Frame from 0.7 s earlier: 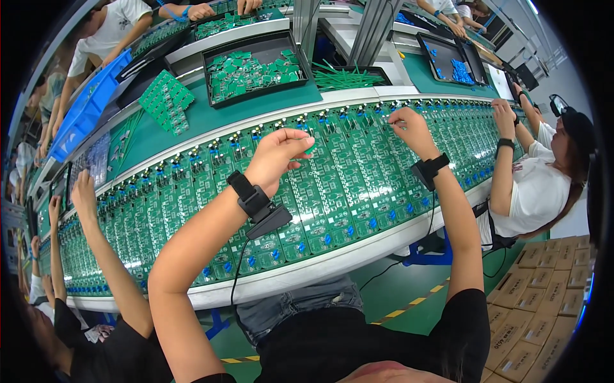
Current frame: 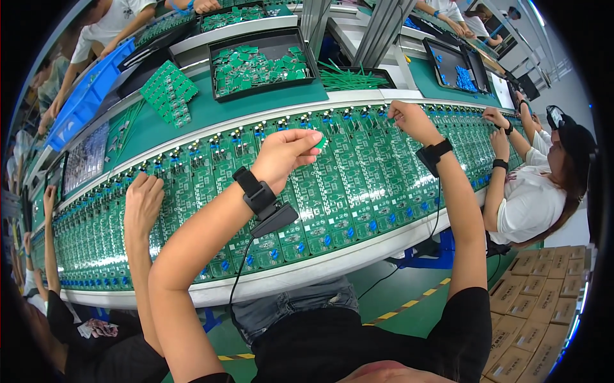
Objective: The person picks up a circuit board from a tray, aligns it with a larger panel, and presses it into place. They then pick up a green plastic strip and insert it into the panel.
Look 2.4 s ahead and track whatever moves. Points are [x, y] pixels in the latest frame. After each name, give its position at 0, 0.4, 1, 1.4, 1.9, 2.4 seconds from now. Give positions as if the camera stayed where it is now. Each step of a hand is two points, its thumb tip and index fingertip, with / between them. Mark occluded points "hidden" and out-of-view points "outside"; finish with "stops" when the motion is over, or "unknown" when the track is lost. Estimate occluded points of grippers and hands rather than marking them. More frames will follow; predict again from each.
small green circuit board: [320, 142] [319, 145] [329, 135] [340, 127] [365, 121] [397, 128]
left hand: [317, 136]/[318, 137] [314, 138]/[315, 138] [321, 135]/[322, 134] [335, 126]/[337, 124] [327, 117]/[335, 124] [238, 74]/[233, 69]
right hand: [398, 122]/[393, 115] [398, 123]/[394, 117] [382, 122]/[380, 111] [346, 135]/[344, 117] [372, 125]/[368, 115] [397, 133]/[395, 123]

